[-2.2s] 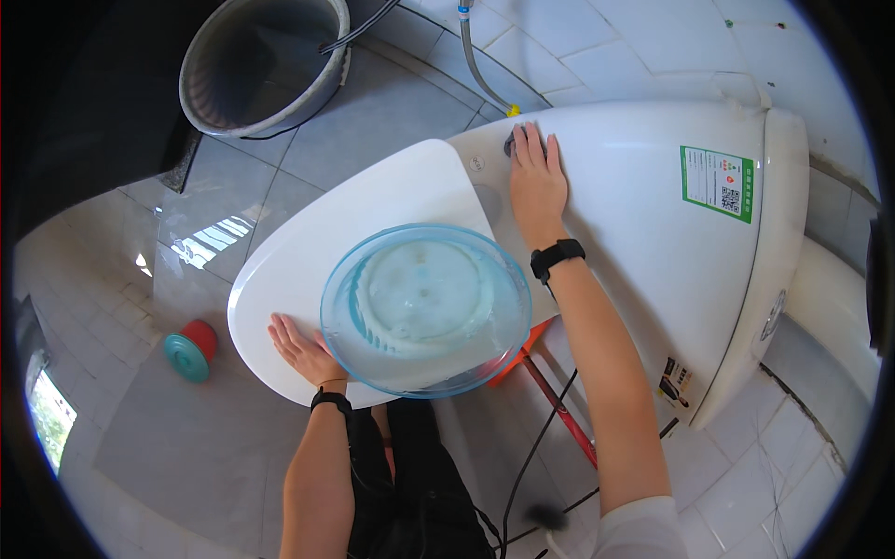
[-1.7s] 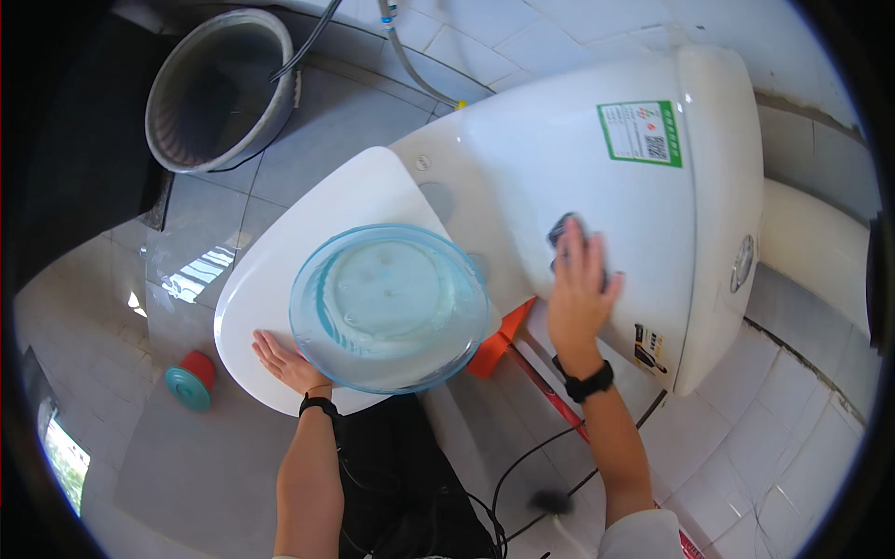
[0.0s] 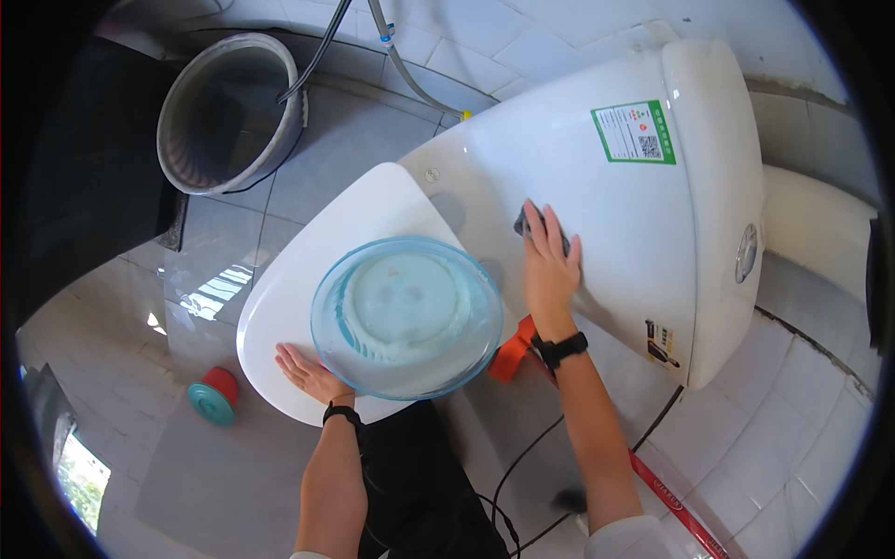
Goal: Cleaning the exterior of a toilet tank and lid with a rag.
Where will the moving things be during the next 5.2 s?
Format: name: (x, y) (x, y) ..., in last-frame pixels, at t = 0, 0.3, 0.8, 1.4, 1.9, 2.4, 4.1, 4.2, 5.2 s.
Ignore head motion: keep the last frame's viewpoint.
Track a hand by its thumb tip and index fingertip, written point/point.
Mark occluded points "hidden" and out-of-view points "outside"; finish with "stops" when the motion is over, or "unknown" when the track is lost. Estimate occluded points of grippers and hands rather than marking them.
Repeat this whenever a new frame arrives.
gray rag: (526, 222) (542, 95) (533, 153) (516, 232) (602, 266) (415, 320) (517, 219) (513, 231) (658, 284)
right hand: (535, 231)/(534, 215) (555, 131)/(551, 97) (548, 183)/(541, 153) (521, 245)/(521, 231) (620, 275)/(613, 246) (413, 354)/(413, 324) (535, 224)/(533, 202) (530, 230)/(528, 209) (667, 297)/(674, 300)

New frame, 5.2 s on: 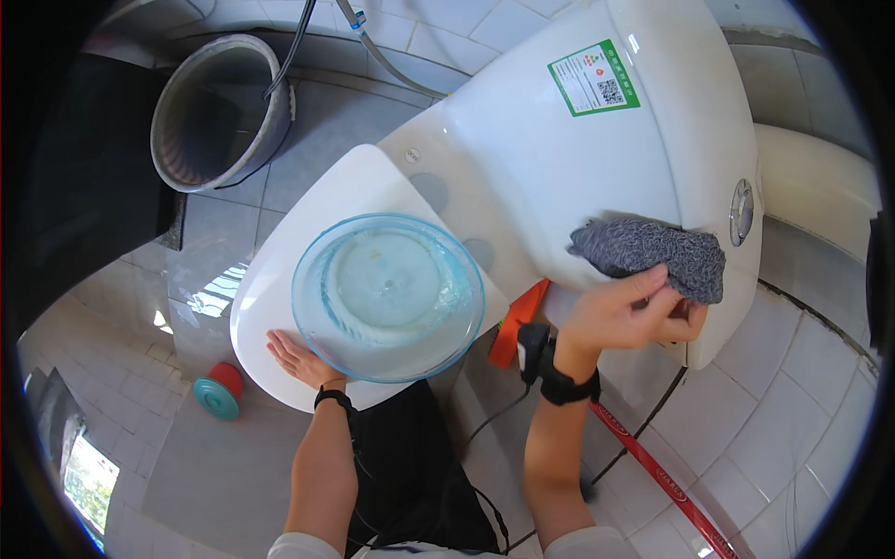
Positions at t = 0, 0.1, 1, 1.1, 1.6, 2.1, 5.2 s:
gray rag: (649, 252) (648, 246) (577, 164) (616, 104) (508, 189) (457, 98) (608, 300)
right hand: (659, 265)/(668, 270) (653, 242)/(672, 248) (562, 202)/(568, 169) (584, 146)/(590, 106) (529, 220)/(513, 185) (484, 137)/(473, 100) (606, 318)/(602, 294)

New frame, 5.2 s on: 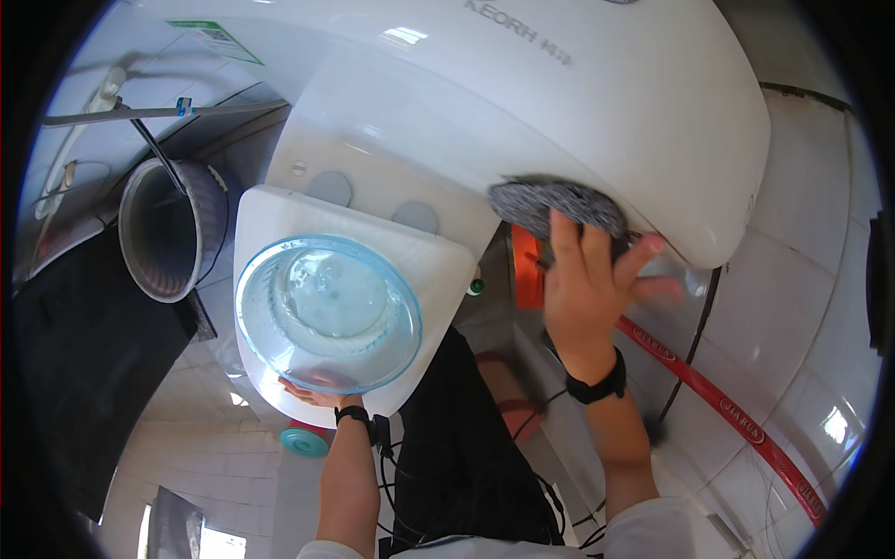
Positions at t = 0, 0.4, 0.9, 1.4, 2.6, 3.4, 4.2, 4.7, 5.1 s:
gray rag: (557, 208) (592, 238) (491, 203) (459, 166) (310, 85) (369, 317) (362, 265) (163, 164) outside
right hand: (565, 233)/(544, 204) (590, 252)/(576, 230) (531, 212)/(506, 188) (480, 194)/(463, 167) (362, 110)/(315, 68) (417, 315)/(364, 274) unknown

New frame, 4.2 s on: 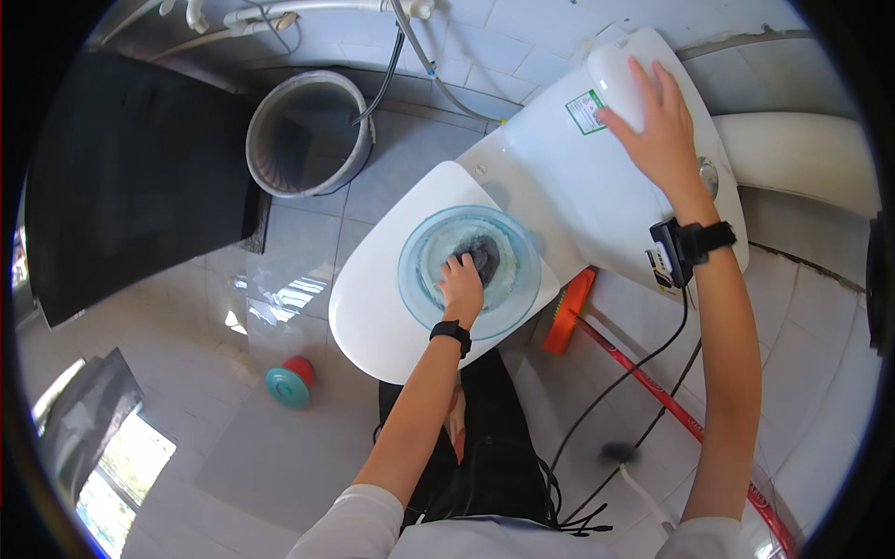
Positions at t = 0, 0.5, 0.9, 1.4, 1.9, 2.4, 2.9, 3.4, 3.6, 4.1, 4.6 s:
gray rag: (480, 257) (504, 121) (587, 78) (561, 92) (599, 91) (583, 98) (527, 121) (605, 82) (579, 97) (590, 94) (532, 122)
left hand: (479, 274)/(469, 255) (498, 136)/(503, 116) (592, 49)/(587, 55) (561, 88)/(565, 101) (596, 73)/(605, 76) (577, 86)/(582, 99) (530, 109)/(530, 118) (596, 75)/(607, 67) (569, 89)/(573, 96) (582, 84)/(589, 92) (530, 110)/(532, 123)
right hand: (614, 106)/(642, 60) (618, 126)/(639, 69) (616, 144)/(638, 82) (615, 151)/(637, 87) (621, 156)/(642, 89) (627, 157)/(647, 89) (629, 157)/(648, 82) (623, 157)/(648, 89) (630, 158)/(653, 87) (643, 159)/(657, 84) (642, 161)/(661, 79)

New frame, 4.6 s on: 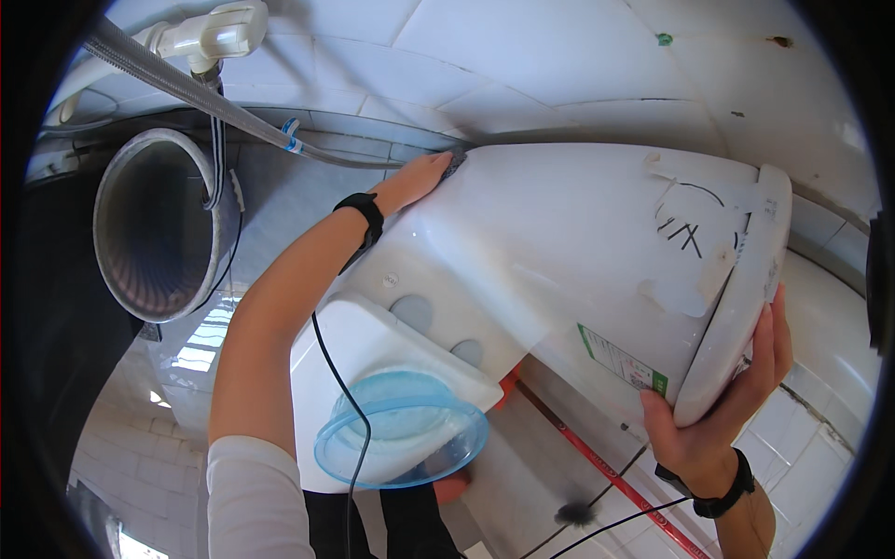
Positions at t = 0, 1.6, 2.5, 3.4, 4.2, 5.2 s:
gray rag: (454, 162) (514, 151) (484, 169) (396, 413) (400, 419) (639, 341)
left hand: (453, 148)/(453, 160) (508, 145)/(505, 150) (472, 158)/(472, 176) (411, 376)/(429, 352) (394, 429)/(389, 406) (247, 458)/(235, 439)
right hand: (665, 384)/(768, 302) (671, 369)/(763, 302) (654, 353)/(744, 284) (688, 370)/(742, 349) (461, 470)/(460, 458) (627, 358)/(626, 329)

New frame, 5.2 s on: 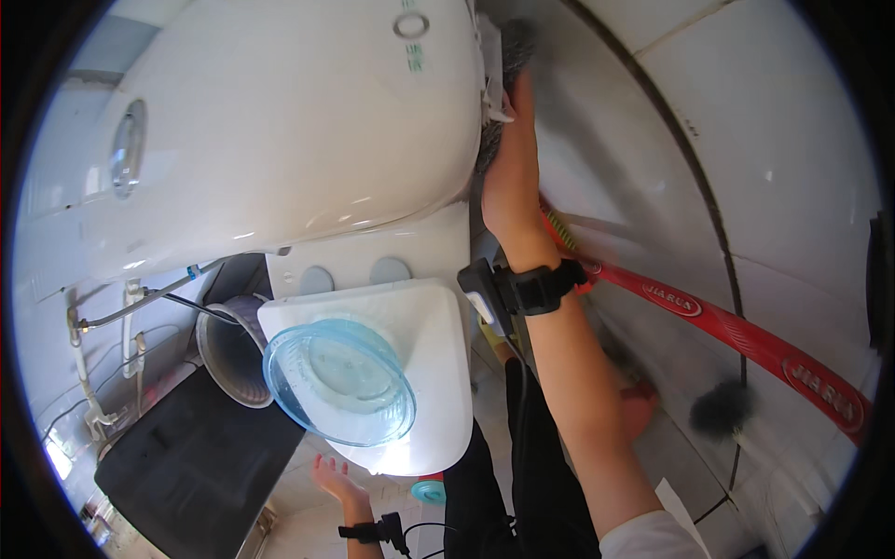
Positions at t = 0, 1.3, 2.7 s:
gray rag: (506, 77) (462, 135) (462, 180)
left hand: (317, 456)/(316, 447) (344, 422)/(327, 421) (345, 414)/(322, 416)
right hand: (497, 113)/(486, 88) (481, 120)/(465, 99) (472, 167)/(461, 150)

